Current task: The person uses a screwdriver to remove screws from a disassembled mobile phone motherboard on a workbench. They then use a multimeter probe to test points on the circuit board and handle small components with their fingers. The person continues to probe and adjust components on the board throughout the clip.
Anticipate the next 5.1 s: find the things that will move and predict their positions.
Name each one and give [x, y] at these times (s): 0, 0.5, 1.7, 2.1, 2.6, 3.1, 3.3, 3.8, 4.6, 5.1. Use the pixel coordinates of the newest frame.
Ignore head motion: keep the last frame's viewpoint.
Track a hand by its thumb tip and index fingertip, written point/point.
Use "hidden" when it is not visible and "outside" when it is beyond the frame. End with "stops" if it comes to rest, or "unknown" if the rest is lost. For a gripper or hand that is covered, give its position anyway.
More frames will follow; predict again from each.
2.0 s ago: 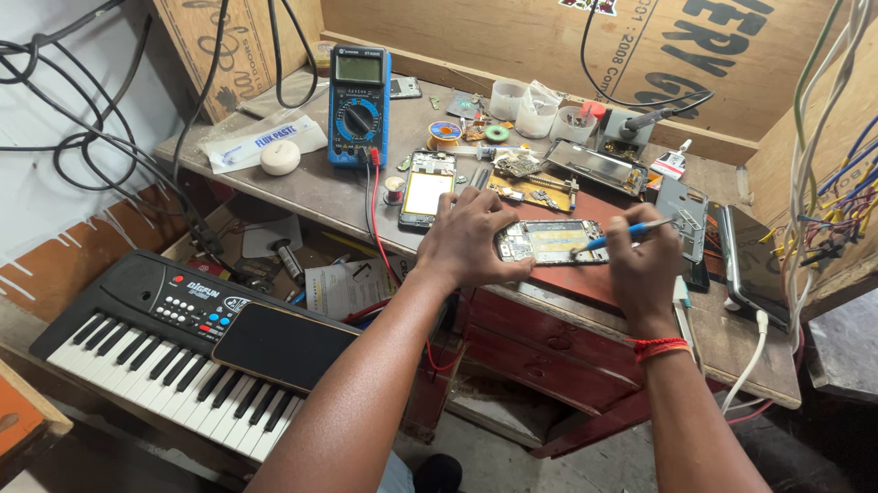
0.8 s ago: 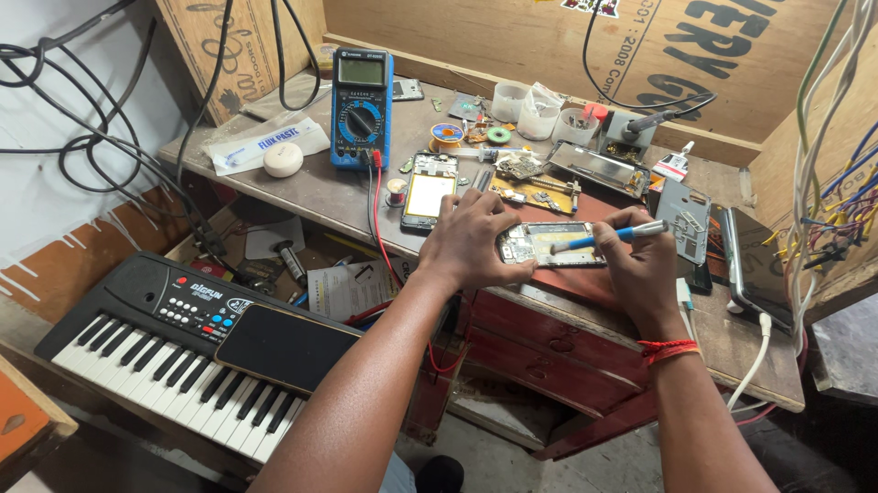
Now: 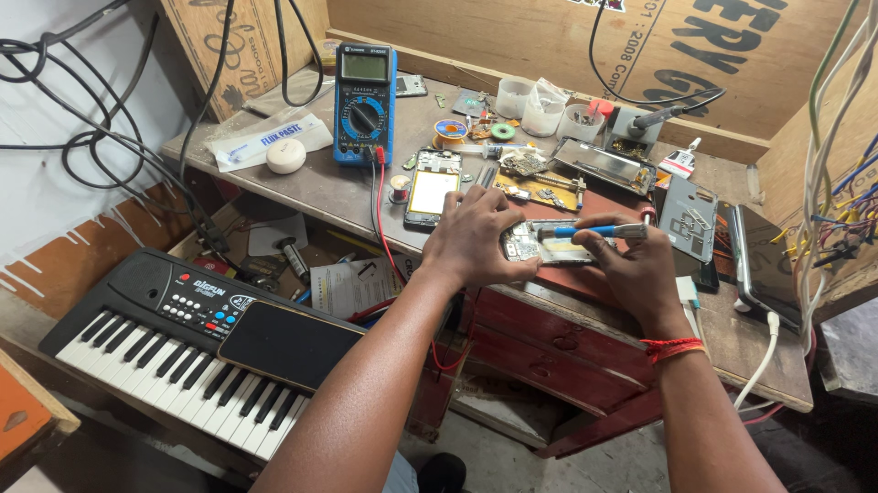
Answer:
blue-handled cleaning brush: [594, 233] [614, 239] [664, 221] [661, 215] [642, 218] [674, 205] [682, 201] [639, 224] [633, 232] [633, 232]
left hand: [535, 269]/[519, 220] [536, 268]/[519, 222] [530, 268]/[515, 221] [533, 264]/[510, 210] [530, 268]/[507, 217] [524, 260]/[501, 194] [522, 260]/[500, 191] [527, 257]/[507, 204] [519, 264]/[509, 206] [503, 231]/[489, 189]
right hand: [581, 236]/[581, 229] [603, 229]/[601, 240] [660, 200]/[658, 212] [636, 203]/[640, 212] [621, 208]/[621, 217] [642, 206]/[661, 188] [650, 207]/[672, 174] [644, 240]/[623, 212] [643, 218]/[639, 207] [671, 209]/[679, 189]

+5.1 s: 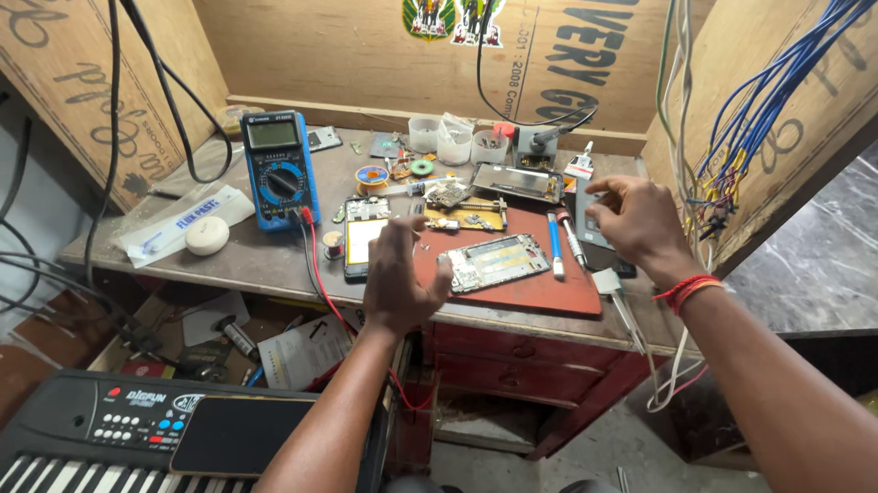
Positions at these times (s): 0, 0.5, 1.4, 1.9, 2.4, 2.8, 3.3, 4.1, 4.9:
left hand: [444, 259]/[421, 222] [400, 217]/[397, 215] [439, 252]/[423, 224] [423, 248]/[415, 239] [426, 251]/[418, 245] [424, 250]/[421, 249] [422, 247]/[420, 245] [342, 238]/[333, 210] [332, 244]/[321, 228]
right hand: [584, 206]/[587, 188] [549, 239]/[549, 225] [600, 222]/[611, 218] [597, 224]/[610, 222] [586, 220]/[589, 229] [560, 232]/[565, 237] [551, 236]/[558, 242] stops

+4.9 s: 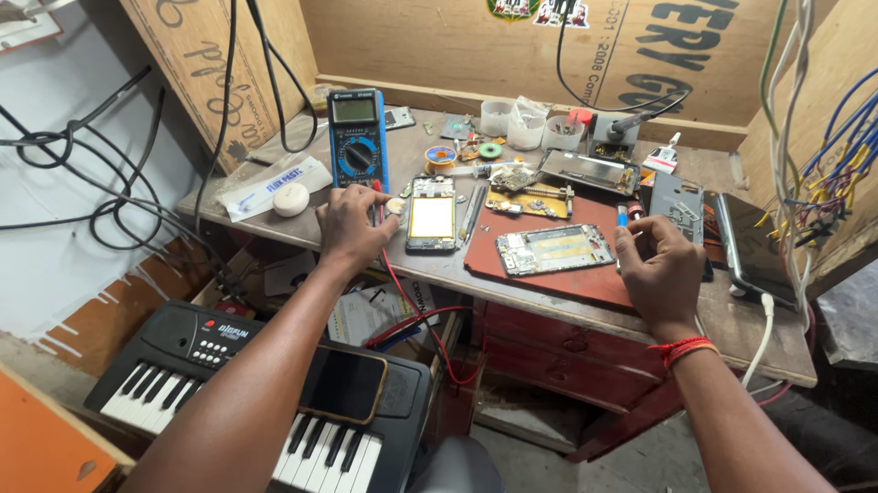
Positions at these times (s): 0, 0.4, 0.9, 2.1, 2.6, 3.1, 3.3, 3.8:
small copper wire spool: [394, 211] [476, 186] [505, 207] [511, 214] [511, 219] [504, 221] stops
left hand: [397, 220]/[388, 204] [475, 193]/[474, 177] [497, 216]/[504, 187] [517, 227]/[518, 206] [519, 232]/[518, 213] stops
right hand: [620, 228]/[625, 236] [620, 228]/[624, 237] [598, 231]/[611, 240] [531, 228]/[532, 225] stops

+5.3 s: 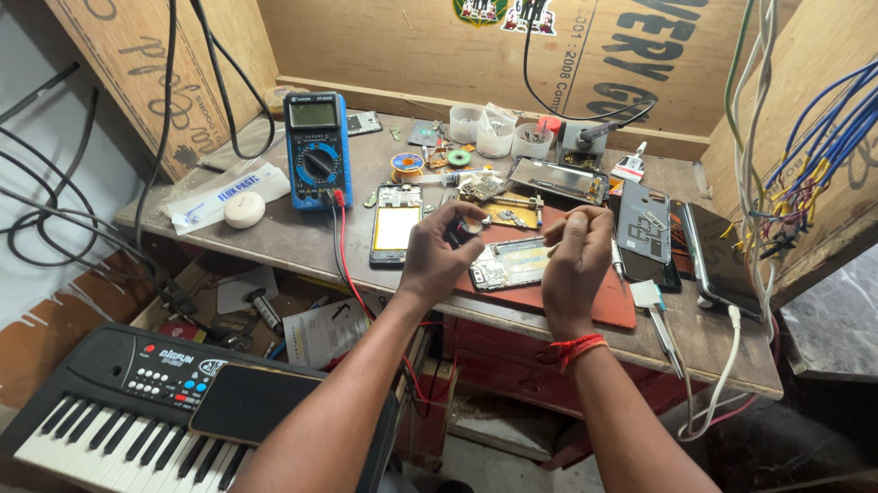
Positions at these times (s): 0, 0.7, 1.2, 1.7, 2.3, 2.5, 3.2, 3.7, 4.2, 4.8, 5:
small copper wire spool: [466, 230] [465, 235] [462, 235] [464, 237] [473, 247] [474, 247] [481, 254] stops
silver screwdriver with red cap: [616, 256] [616, 256] [616, 256] [607, 248] [630, 189] [584, 222] [556, 243] stops
left hand: [480, 241]/[483, 219] [475, 246]/[480, 224] [469, 245]/[477, 224] [471, 246]/[480, 227] [477, 256]/[488, 236] [480, 255]/[491, 236] [483, 264]/[495, 245] stops
right hand: [581, 213]/[567, 221] [611, 200]/[593, 216] [622, 246]/[629, 245] [606, 252]/[621, 262] [625, 190]/[623, 197] [578, 219]/[570, 218] [546, 239]/[543, 248] [545, 239]/[541, 249] [544, 239]/[541, 250] [543, 240]/[538, 248] [551, 233]/[547, 245]

